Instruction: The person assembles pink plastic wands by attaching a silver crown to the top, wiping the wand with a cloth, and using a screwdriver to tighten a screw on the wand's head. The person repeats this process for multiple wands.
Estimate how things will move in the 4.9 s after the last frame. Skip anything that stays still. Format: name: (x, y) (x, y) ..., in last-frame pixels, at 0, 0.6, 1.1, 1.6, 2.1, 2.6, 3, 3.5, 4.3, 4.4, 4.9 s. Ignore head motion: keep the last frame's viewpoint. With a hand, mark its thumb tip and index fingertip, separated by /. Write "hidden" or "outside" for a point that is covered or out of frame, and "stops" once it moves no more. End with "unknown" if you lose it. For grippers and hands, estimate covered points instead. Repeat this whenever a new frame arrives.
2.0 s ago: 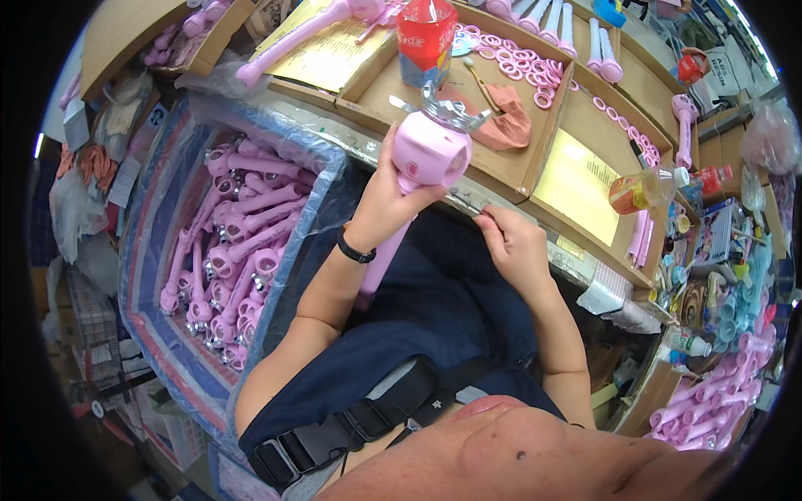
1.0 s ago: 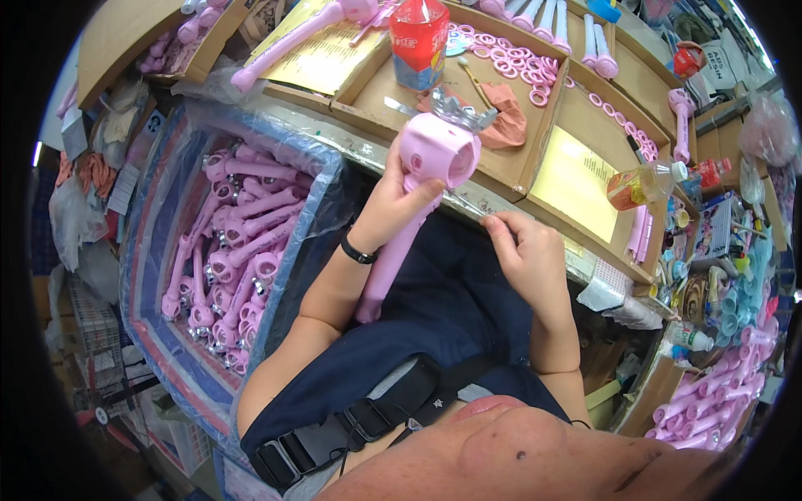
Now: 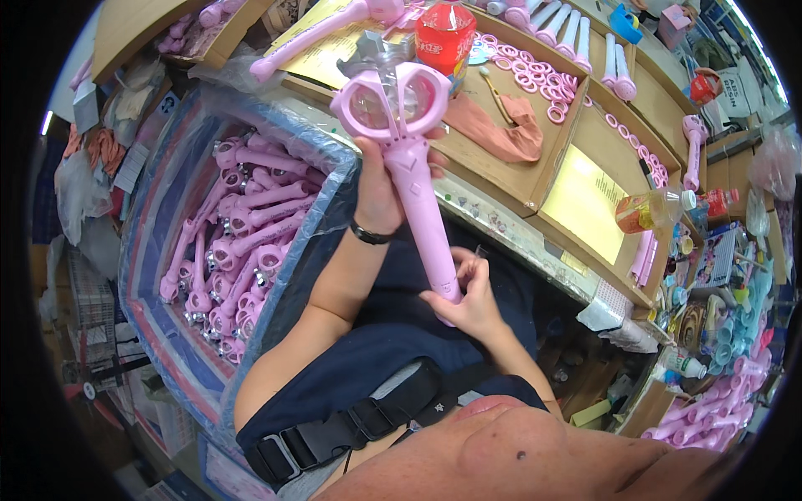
pink wand with silver crown: (411, 178) (444, 184) (441, 189) (443, 194) (444, 198) (432, 199) (439, 201) (447, 212) (398, 182) (393, 181) (388, 178)
small screwdriver: (477, 254) hidden hidden hidden hidden hidden hidden (502, 271) (496, 272) (515, 277) (503, 247)
left hand: (361, 142)/(426, 126) (447, 189)/(455, 159) (455, 199)/(460, 174) (420, 180)/(458, 169) (459, 215)/(457, 179) (399, 174)/(448, 150) (454, 209)/(453, 176) (419, 142)/(410, 120) (329, 122)/(385, 123) (321, 118)/(373, 116) (320, 131)/(368, 117)
right hand: (433, 288)/(466, 268) (429, 290)/(462, 279) (433, 293)/(464, 283) (437, 298)/(467, 288) (436, 300)/(466, 290) (434, 303)/(463, 291) (436, 303)/(465, 292) (464, 312)/(480, 292) (503, 266)/(490, 268) (476, 290)/(495, 275) (492, 262)/(467, 268)

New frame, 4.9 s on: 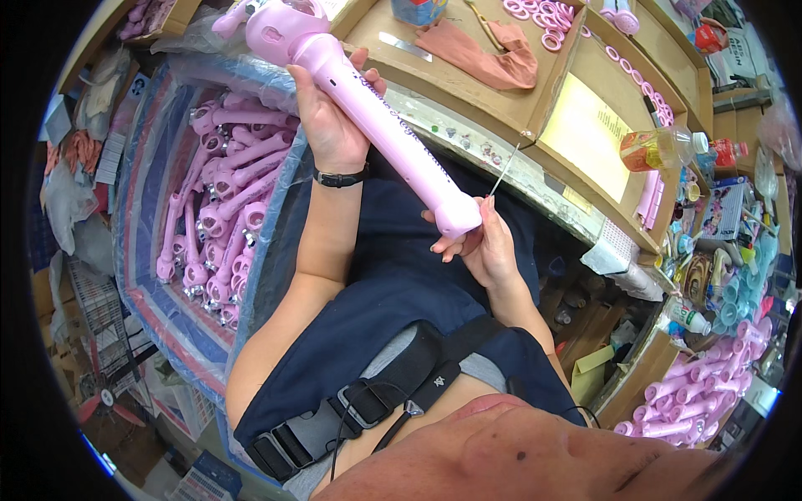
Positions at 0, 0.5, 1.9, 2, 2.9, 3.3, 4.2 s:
pink wand with silver crown: (363, 113) (361, 138) (380, 127) (373, 127) (378, 120) (364, 118) (328, 129)
small screwdriver: (499, 182) hidden (467, 53) stops
clear bottle of amber drink with white cap: (659, 148) (659, 148) (600, 64) stops
left hand: (283, 72)/(337, 50) (351, 111)/(365, 109) (353, 117)/(386, 116) (346, 116)/(380, 115) (351, 111)/(382, 106) (343, 108)/(370, 99) (284, 122)/(327, 90)
right hand: (488, 198)/(461, 206) (481, 65)/(492, 68) (570, 77)/(604, 67) (576, 104)/(594, 85) (603, 116)/(601, 106) (590, 112)/(592, 105) (597, 108)/(597, 102)

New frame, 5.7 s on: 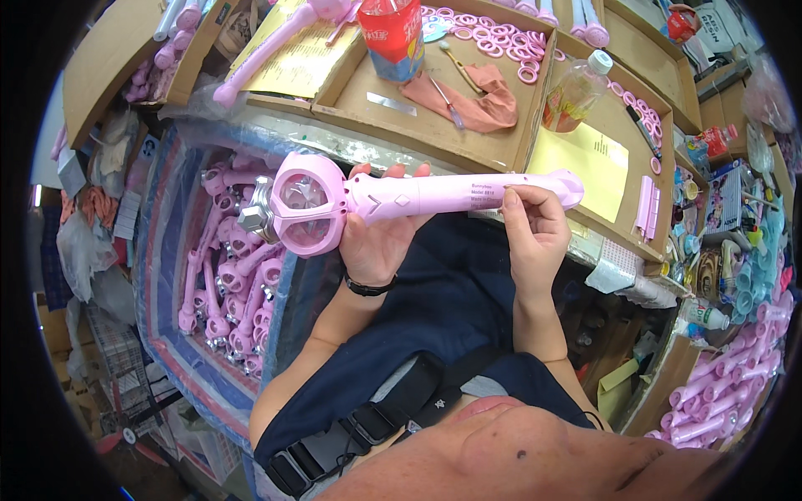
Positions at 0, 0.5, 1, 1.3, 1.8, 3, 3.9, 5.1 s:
pink wand with silver crown: (403, 197) (402, 197) (404, 197) (372, 187) (397, 79) (615, 31) stops
pink wand with silver crown: hidden hidden hidden hidden hidden hidden (268, 181) (464, 143)
salmon-colored cloth: (470, 100) (470, 100) (470, 100) (470, 100) (470, 100) (470, 100) (470, 100) outside
left hand: (348, 220)/(365, 163) (341, 219)/(365, 163) (343, 222)/(369, 163) (307, 214)/(343, 136) (414, 141)/(401, 96) (309, 257)/(325, 252) (260, 172)/(263, 171) (454, 249)/(459, 219)
right hand: (508, 197)/(511, 188) (507, 194)/(510, 185) (491, 197)/(508, 183) (524, 198)/(567, 159) (433, 215)/(456, 178) (631, 46)/(626, 49) (558, 127)/(553, 113) (531, 38)/(524, 23)

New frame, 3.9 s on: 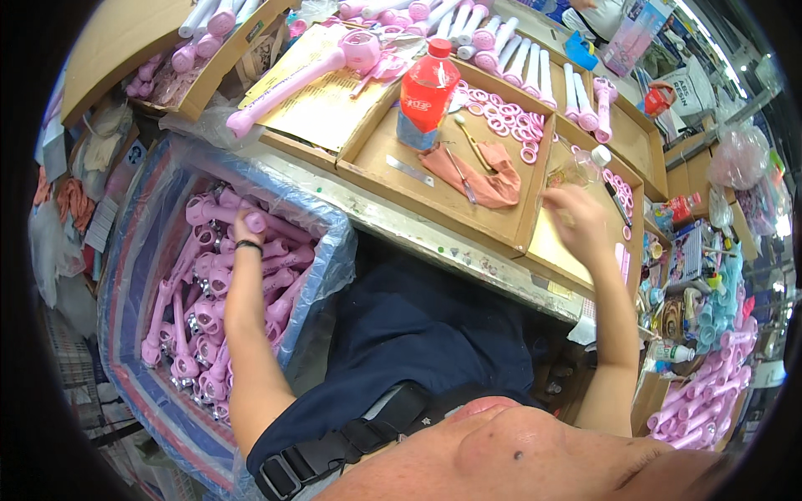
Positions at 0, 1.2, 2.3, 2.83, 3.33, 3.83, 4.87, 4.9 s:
pink wand with silver crown: (253, 222) (486, 220) (521, 246) (528, 234) (524, 209) (395, 255) (386, 256) (388, 257)
salmon-colored cloth: (480, 175) (564, 97) (526, 252) (506, 218) (444, 306) (495, 337) (460, 341) (456, 344)
left hand: (246, 210)/(249, 210) (474, 312)/(472, 285) (473, 348)/(484, 302) (438, 296)/(438, 259) (433, 281)/(430, 239) (345, 210)/(367, 184) (335, 231)/(374, 209) (338, 226)/(376, 207)
right hand: (558, 207)/(556, 196) (556, 135)/(551, 119) (580, 190)/(523, 188) (564, 178)/(550, 177) (444, 297)/(458, 269) (464, 333)/(479, 304) (497, 298)/(472, 304) (489, 300)/(465, 310)

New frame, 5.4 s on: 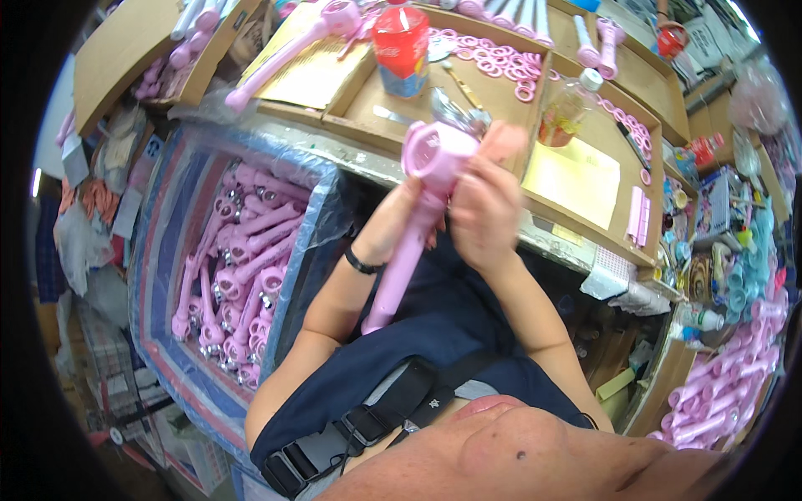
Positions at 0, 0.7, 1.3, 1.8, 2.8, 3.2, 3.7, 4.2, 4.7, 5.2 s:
pink wand with silver crown: (422, 219) (432, 234) (445, 246) (446, 247) (467, 255) (451, 238) (446, 247) (443, 248) (440, 255) (446, 249)
salmon-colored cloth: (501, 144) (504, 152) (498, 234) (506, 244) (504, 280) (515, 219) (524, 171) (507, 224) (486, 264) (484, 253)
left hand: (406, 174)/(438, 189) (438, 208)/(445, 206) (438, 217)/(460, 224) (430, 210)/(469, 236) (442, 285)/(441, 203) (432, 212)/(439, 178) (425, 199)/(474, 224) (419, 195)/(473, 224) (412, 197)/(479, 227) (431, 193)/(466, 219)
right hand: (463, 205)/(469, 181) (458, 195)/(453, 186) (512, 161)/(489, 125) (529, 167)/(479, 136) (550, 262)/(529, 162) (494, 227)/(546, 181) (476, 225)/(476, 192) (517, 220)/(524, 172) (529, 220)/(512, 178) (527, 187)/(496, 196)

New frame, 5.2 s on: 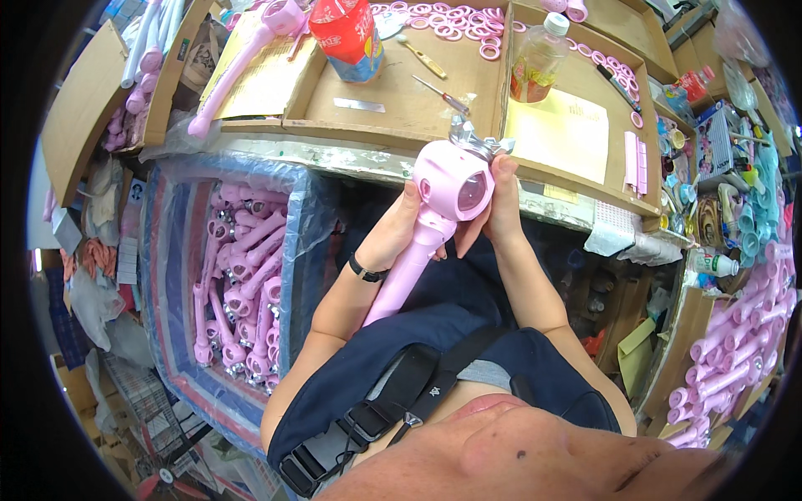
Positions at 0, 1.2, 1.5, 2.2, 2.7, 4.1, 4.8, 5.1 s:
pink wand with silver crown: (430, 234) (378, 172) (387, 181) (364, 196) (325, 200) (349, 187) (362, 205) (363, 210)
small screwdriver: (441, 94) (441, 94) (441, 94) (441, 94) (441, 94) (379, 184) (434, 175) (443, 184)
salmon-colored cloth: (471, 230) (442, 108) (442, 108) (442, 108) (426, 111) (406, 130) stops
left hand: (402, 180)/(447, 197) (335, 140)/(358, 111) (350, 140)/(317, 123) (295, 181)/(361, 135) (270, 188)/(328, 147) (301, 163)/(344, 145) (366, 172)/(347, 154) (384, 177)/(356, 153)
right hand: (505, 153)/(474, 167) (401, 276)/(405, 242) (431, 273)/(440, 236) (430, 279)/(414, 268) (435, 104)/(440, 96) (397, 191)/(400, 173) (450, 181)/(461, 178) (463, 175)/(463, 196)

